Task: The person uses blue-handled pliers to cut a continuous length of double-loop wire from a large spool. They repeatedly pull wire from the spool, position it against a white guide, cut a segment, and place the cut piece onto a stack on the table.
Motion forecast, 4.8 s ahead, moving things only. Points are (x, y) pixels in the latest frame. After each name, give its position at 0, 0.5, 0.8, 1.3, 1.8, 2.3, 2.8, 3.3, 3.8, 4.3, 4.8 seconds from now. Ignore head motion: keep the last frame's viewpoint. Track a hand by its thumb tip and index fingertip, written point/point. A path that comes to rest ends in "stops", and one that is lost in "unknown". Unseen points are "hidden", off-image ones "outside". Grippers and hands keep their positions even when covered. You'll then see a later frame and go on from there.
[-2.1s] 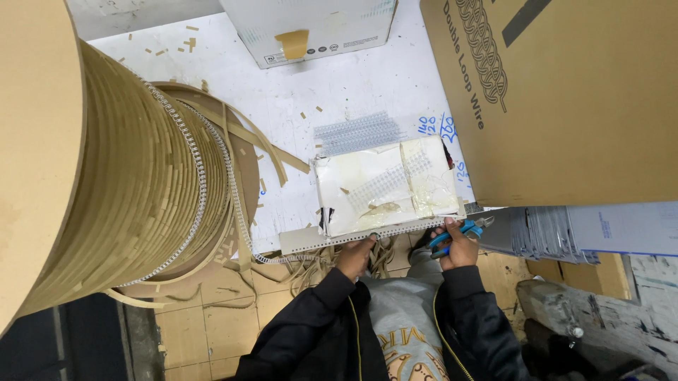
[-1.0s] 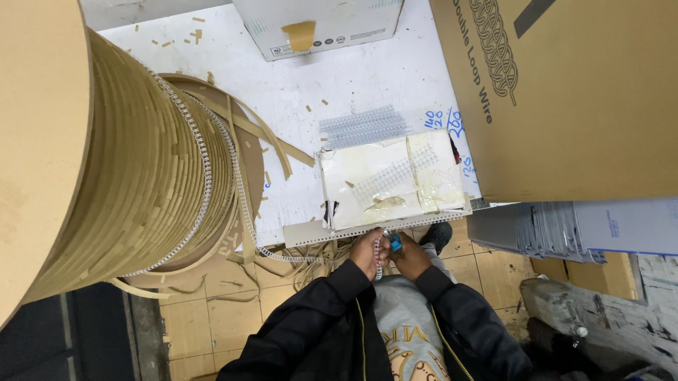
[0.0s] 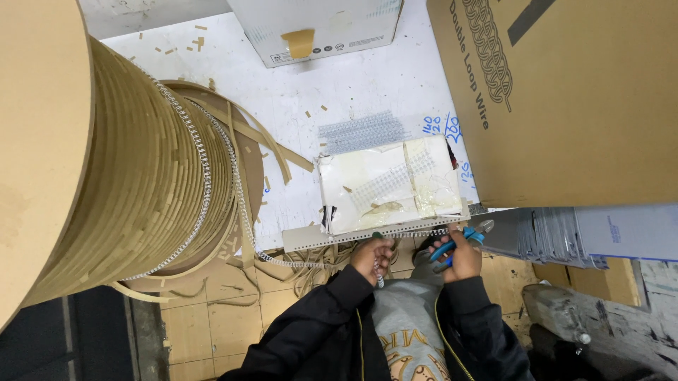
blue-handled cutting pliers: (469, 235) (478, 223) (471, 207) (445, 193) (446, 200) (441, 192) (431, 186) (432, 239) (478, 229) (474, 232) (398, 249)
long white double-loop wire strand: (302, 265) (300, 266) (282, 272) (279, 267) (277, 266) (277, 268) (286, 268) (287, 268) (293, 275) (304, 263) (303, 263)
short white double-loop wire segment: (424, 233) (425, 238) (415, 219) (400, 208) (396, 210) (394, 199) (392, 178) stops
left hand: (388, 240)/(390, 243) (393, 252)/(399, 266) (373, 229)/(382, 225) (370, 212)/(373, 206) (363, 223)/(373, 208) (360, 220)/(365, 200) (359, 217)/(366, 200) (409, 235)/(414, 242) (382, 253)/(385, 264) (381, 235)/(384, 252) (383, 241)/(389, 241)
right hand: (450, 227)/(447, 236) (456, 217)/(451, 225) (450, 201)/(442, 207) (425, 194)/(416, 187) (427, 198)/(416, 200) (423, 195)/(418, 186) (412, 191)/(402, 182) (405, 239)/(415, 248) (453, 220)/(462, 226) (454, 220)/(454, 230) (397, 256)/(397, 250)

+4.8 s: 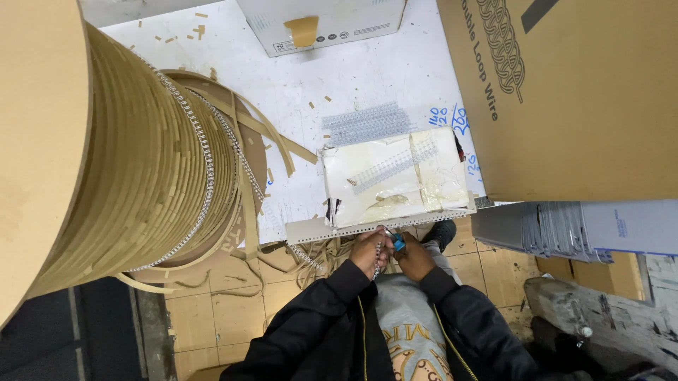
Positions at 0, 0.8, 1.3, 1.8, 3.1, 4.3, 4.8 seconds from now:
blue-handled cutting pliers: (397, 241) (419, 244) (470, 224) (457, 184) (471, 221) (423, 241) (442, 237)
long white double-loop wire strand: (302, 255) (305, 254) (303, 256) (300, 253) (305, 239) (216, 153) (219, 124)
short white double-loop wire segment: hidden (429, 220) (421, 224) (390, 179) (402, 158) stops
left hand: (383, 233)/(389, 233) (396, 227)/(392, 234) (394, 230)/(394, 233) (363, 205)/(362, 190) (376, 241)/(372, 234) (114, 46)/(98, 26) outside
right hand: (396, 248)/(397, 242) (400, 248)/(410, 259) (451, 215)/(448, 223) (438, 184)/(425, 180) (447, 212)/(451, 216) (406, 246)/(404, 247) (425, 237)/(422, 239)

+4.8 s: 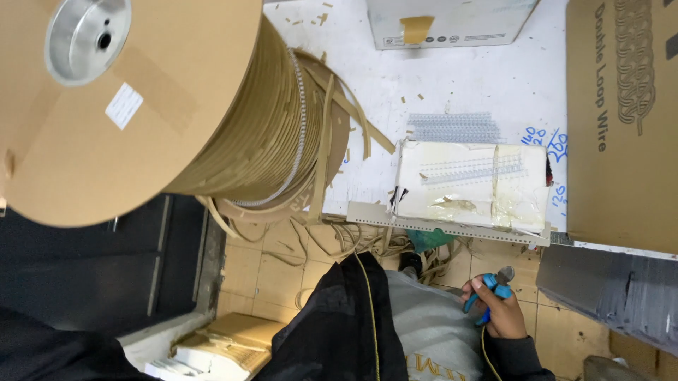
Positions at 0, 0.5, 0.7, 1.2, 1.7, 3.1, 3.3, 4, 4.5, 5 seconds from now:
blue-handled cutting pliers: (496, 287) (497, 335) outside (540, 324) (541, 280) (440, 271) (442, 271) (534, 277) (548, 258) (522, 227)
long white double-loop wire strand: (301, 132) (328, 263) (377, 290) (418, 290) (348, 256) (329, 253) (329, 252) (339, 253) (322, 252) (321, 253)
short white double-loop wire segment: hidden hidden hidden hidden hidden hidden (477, 257) (477, 256) (461, 245) (454, 203)
left hand: (31, 85)/(36, 84) outside/(65, 380) outside (452, 341)/(439, 358) (435, 306)/(431, 318) (425, 258)/(429, 269) (435, 255)/(437, 270) (438, 255)/(442, 253) (416, 246)/(421, 234) (413, 225)/(418, 208)
right hand: (476, 281)/(472, 282) (473, 330)/(468, 339) outside/(451, 369) (511, 314)/(507, 302) (516, 261)/(518, 268) (440, 281)/(447, 264) (437, 281)/(438, 280) (517, 256)/(508, 263) (523, 243)/(514, 237) (499, 222)/(490, 209)

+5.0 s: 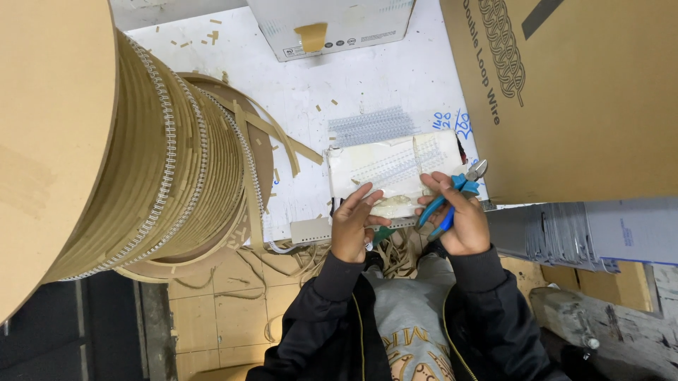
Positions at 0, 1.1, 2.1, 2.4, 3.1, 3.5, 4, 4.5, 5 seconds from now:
blue-handled cutting pliers: (463, 184) (482, 228) (401, 241) (434, 237) (472, 202) (455, 175) (427, 246) (475, 229) (434, 239)
short white double-loop wire segment: hidden hidden (429, 221) (426, 223) (414, 209) (400, 175) stops
left hand: (369, 202)/(370, 186) (391, 244)/(391, 251) (393, 226)/(394, 240) (394, 232)/(397, 231) (377, 212)/(383, 206) (366, 205)/(362, 188) (411, 226)/(418, 256) (394, 249)/(387, 260) (385, 227)/(392, 243)
right hand: (444, 184)/(434, 174) (457, 215)/(464, 219) (394, 248)/(400, 254) (413, 234)/(419, 247) (450, 199)/(445, 202) (434, 179)/(425, 175) (407, 253)/(410, 250) (450, 216)/(458, 221) (420, 239)/(420, 247)

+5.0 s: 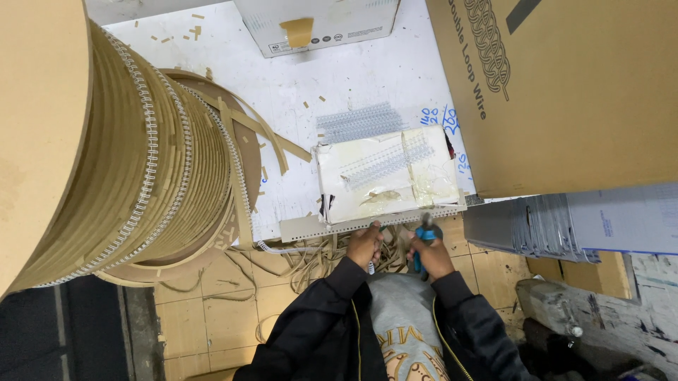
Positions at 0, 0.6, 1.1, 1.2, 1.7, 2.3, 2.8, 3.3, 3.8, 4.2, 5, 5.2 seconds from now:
blue-handled cutting pliers: (425, 234) (392, 240) (392, 244) (400, 244) (463, 223) (465, 224) (455, 181) (404, 232) (467, 217) (469, 217) (467, 217) (457, 225)
long white double-loop wire strand: (286, 250) (272, 245) (287, 251) (287, 253) (279, 245) (290, 252) (274, 251) (271, 243) (279, 263) (268, 244) (273, 244) (275, 246)
short white double-loop wire segment: hidden hidden (422, 214) (423, 212) (422, 215) (418, 221) (390, 179) (389, 169) stops
left hand: (376, 223)/(383, 239) (376, 224)/(380, 234) (388, 218)/(383, 235) (389, 218)/(389, 228) (386, 220)/(389, 223) (392, 228)/(393, 228) (356, 198)/(354, 182) (387, 211)/(400, 213) (387, 248)/(377, 261) (379, 234)/(372, 246) (373, 221)/(374, 242) (376, 222)/(382, 236)
right hand: (411, 234)/(411, 243) (387, 246)/(388, 234) (382, 248)/(392, 255) (387, 247)/(396, 256) (454, 204)/(448, 216) (446, 211)/(446, 219) (436, 177)/(423, 178) (380, 240)/(385, 246) (445, 209)/(446, 215) (450, 208)/(453, 211) (448, 206)/(450, 212) (441, 214)/(438, 226)

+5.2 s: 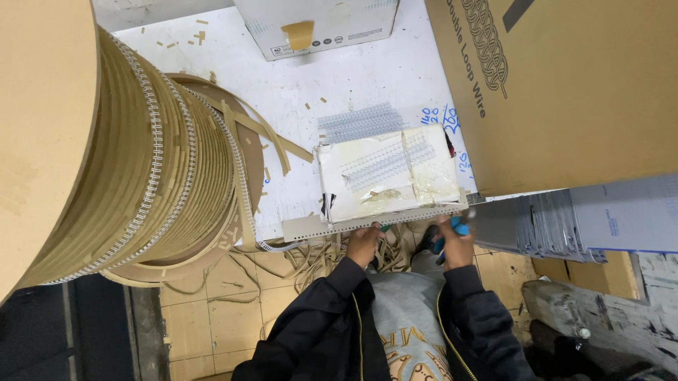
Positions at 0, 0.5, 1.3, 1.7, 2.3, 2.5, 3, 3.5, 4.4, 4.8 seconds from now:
blue-handled cutting pliers: (459, 226) (391, 236) (464, 218) (471, 226) (443, 173) (409, 228) (469, 226) (473, 224) (393, 245) (392, 248)
long white double-loop wire strand: (278, 249) (286, 251) (294, 256) (280, 246) (271, 249) (270, 251) (283, 270) (275, 256) (293, 261) (293, 263)
short white double-loop wire segment: hidden hidden (416, 215) (425, 226) (386, 175) stops
left hand: (378, 224)/(384, 237) (375, 226)/(385, 232) (389, 224)/(390, 225) (390, 235)/(390, 233) (347, 198)/(352, 193) (381, 208)/(404, 224) (392, 255)/(391, 258) (375, 237)/(373, 253) (380, 238)/(386, 239) (391, 224)/(385, 243)
right hand: (443, 216)/(440, 227) (390, 241)/(390, 235) (451, 203)/(446, 213) (448, 216)/(448, 222) (421, 177)/(413, 169) (384, 241)/(386, 244) (448, 215)/(451, 219) (450, 214)/(457, 218) (391, 253)/(396, 240) (384, 252)/(392, 256)

